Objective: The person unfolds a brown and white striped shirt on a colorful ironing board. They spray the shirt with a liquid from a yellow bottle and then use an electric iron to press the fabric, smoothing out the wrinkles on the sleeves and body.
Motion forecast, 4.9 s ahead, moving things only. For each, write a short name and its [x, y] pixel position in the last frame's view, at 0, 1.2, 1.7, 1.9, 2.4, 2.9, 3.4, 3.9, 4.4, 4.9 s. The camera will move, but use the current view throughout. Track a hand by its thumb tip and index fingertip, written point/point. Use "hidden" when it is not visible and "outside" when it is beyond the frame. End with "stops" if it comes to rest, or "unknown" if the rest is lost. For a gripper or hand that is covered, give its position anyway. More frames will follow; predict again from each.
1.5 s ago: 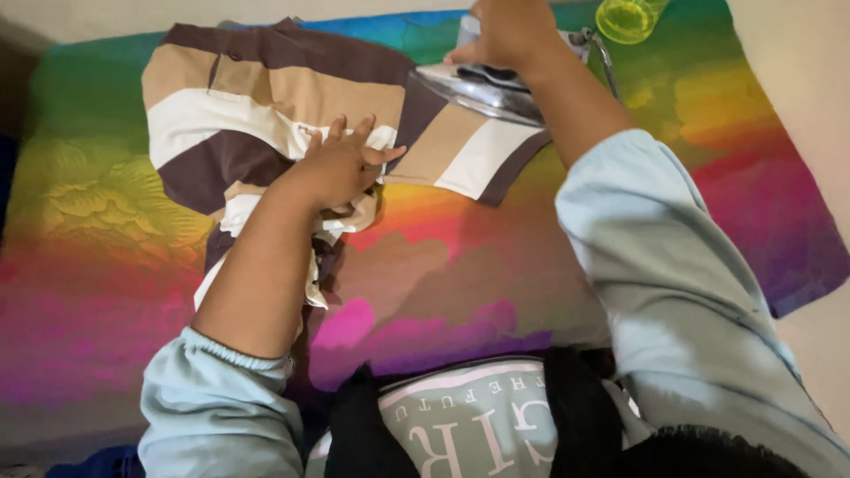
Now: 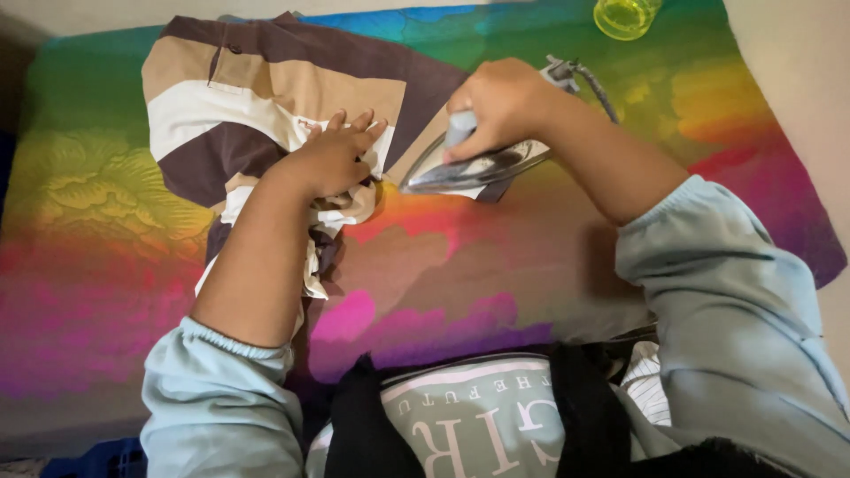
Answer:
brown and white striped shirt: [290, 122] [290, 122] [290, 122] [290, 122] [290, 122] [290, 122] [296, 112] [290, 112] [326, 110] [371, 116]
silver electric iron with gray handle: [478, 153] [502, 173] [505, 135] [491, 101] [528, 76] [588, 90] [688, 46] [754, 31] [722, 60] [722, 60]
left hand: [356, 164]/[383, 121] [365, 171]/[380, 132] [361, 163]/[381, 119] [362, 163]/[382, 117] [370, 163]/[384, 116] [369, 166]/[386, 117] [394, 175]/[393, 141] [393, 147]/[383, 147] [473, 64]/[469, 70] [481, 153]/[493, 76]
right hand: [447, 155]/[478, 126] [490, 182]/[498, 149] [475, 141]/[504, 112] [452, 100]/[484, 72] [472, 70]/[514, 45] [527, 74]/[571, 54] outside/[703, 19] [811, 4]/[782, 26] [573, 99]/[613, 8] [537, 26]/[553, 38]

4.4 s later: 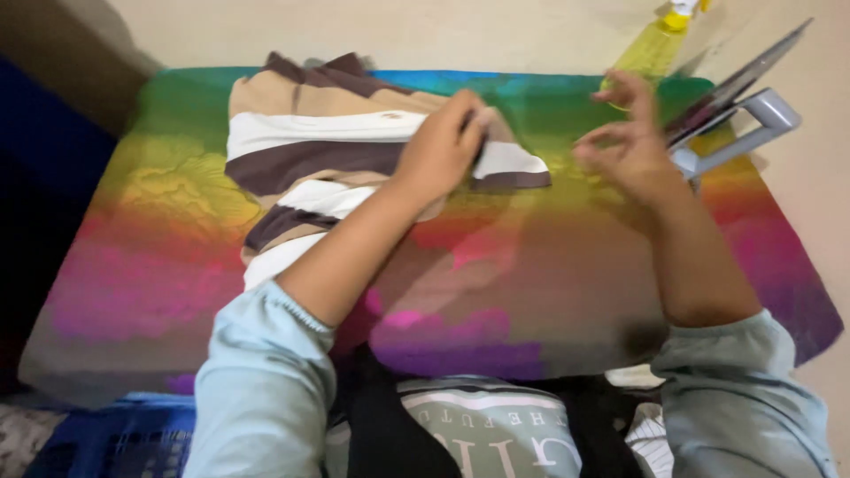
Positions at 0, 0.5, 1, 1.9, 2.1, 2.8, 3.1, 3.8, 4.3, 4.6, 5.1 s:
brown and white striped shirt: [352, 149] [392, 156] [422, 199] [422, 77] [439, 97] [448, 118] [458, 152] [455, 158] stops
left hand: [486, 117]/[482, 121] [488, 193]/[502, 127] [398, 277]/[390, 241] [327, 148]/[314, 132] [355, 172]/[347, 155] [378, 209]/[383, 155] [434, 308]/[428, 294] [394, 132]/[383, 132] [386, 130]/[358, 123] [381, 160]/[362, 164] [359, 154]/[350, 128]
right hand: [577, 152]/[613, 77] [547, 88]/[562, 98] [489, 243]/[481, 148] unknown

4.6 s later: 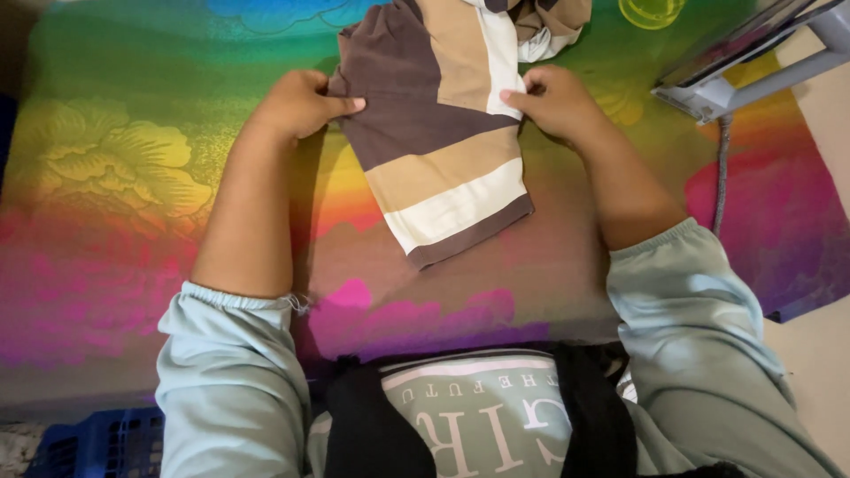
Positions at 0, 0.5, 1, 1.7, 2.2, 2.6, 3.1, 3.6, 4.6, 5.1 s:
brown and white striped shirt: [445, 106] [441, 102] [431, 104] [423, 102] [433, 102] [427, 107] stops
silver electric iron with gray handle: [748, 57] [748, 57] [748, 57] [748, 57] [748, 57] [748, 57] [736, 54] [493, 104] [394, 132] [385, 129]
left hand: [365, 106]/[343, 112] [339, 100]/[326, 70] [504, 243]/[528, 203] [366, 110]/[352, 122] [334, 85]/[319, 90] [339, 84]/[327, 72] [337, 88]/[347, 82] [339, 100]/[340, 86] [326, 98]/[337, 85] [326, 96]/[337, 84]
right hand: [503, 93]/[531, 103] [501, 77]/[528, 63] [495, 111]/[516, 71] [433, 190]/[420, 118] [411, 261]/[377, 185] [550, 102]/[583, 41] [812, 18]/[792, 32] [506, 79]/[549, 59] [387, 118]/[431, 84] [378, 116]/[418, 82]

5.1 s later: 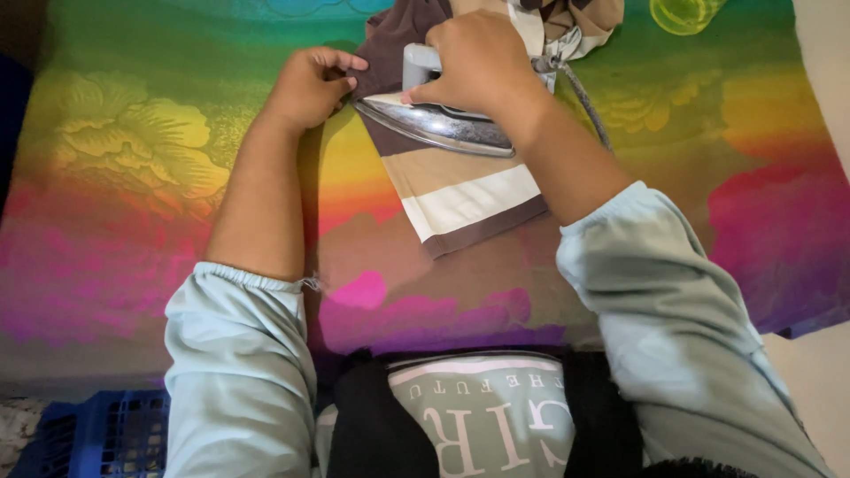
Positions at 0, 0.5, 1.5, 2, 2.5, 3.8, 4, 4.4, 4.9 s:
silver electric iron with gray handle: [438, 114] [466, 171] [466, 182] [476, 195] [492, 221] [484, 195] [466, 156] [467, 137] [502, 110]
right hand: [406, 104]/[450, 72] [446, 180]/[482, 140] [445, 188]/[481, 149] [458, 203]/[473, 169] [476, 231]/[505, 192] [463, 196]/[492, 154] [436, 149]/[483, 114] [438, 127]/[479, 95] [470, 99]/[507, 62]

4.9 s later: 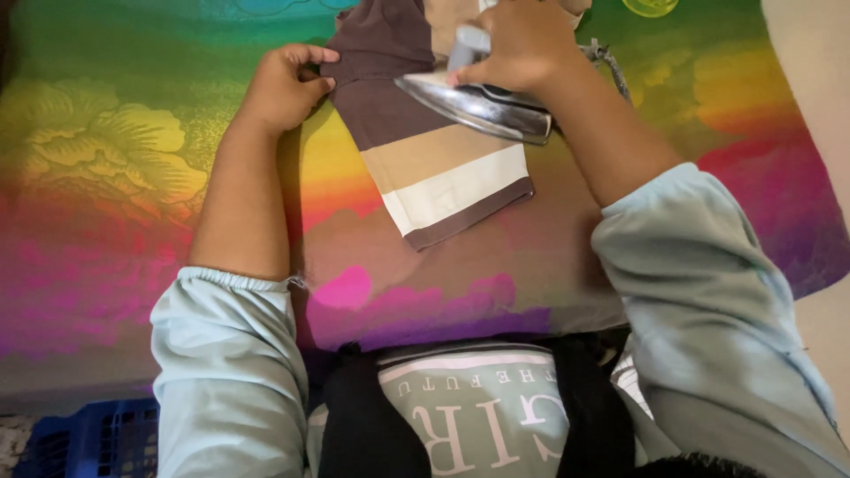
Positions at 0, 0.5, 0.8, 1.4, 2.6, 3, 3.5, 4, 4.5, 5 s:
silver electric iron with gray handle: [481, 97] [522, 112] [526, 157] [496, 156] [434, 129] [415, 103] [409, 116] [429, 177] [448, 187] [439, 188]
right hand: [449, 87]/[485, 47] [492, 106]/[537, 75] [519, 167]/[526, 141] [492, 161]/[504, 133] [411, 131]/[438, 94] [384, 99]/[421, 61] [383, 115]/[414, 74] [413, 186]/[433, 147] [441, 195]/[455, 159] [423, 197]/[452, 159]

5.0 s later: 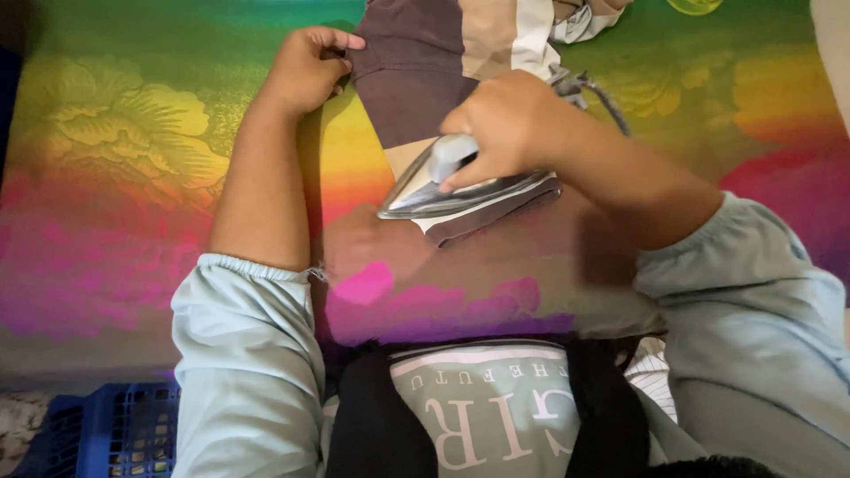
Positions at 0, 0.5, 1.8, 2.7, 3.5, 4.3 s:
silver electric iron with gray handle: [465, 179] [489, 150] [453, 184] [471, 88] [448, 98] [467, 164]
right hand: [448, 188]/[479, 150] [481, 157]/[491, 129] [437, 190]/[469, 147] [444, 71]/[484, 40] [424, 97]/[460, 60] [447, 168]/[476, 131]

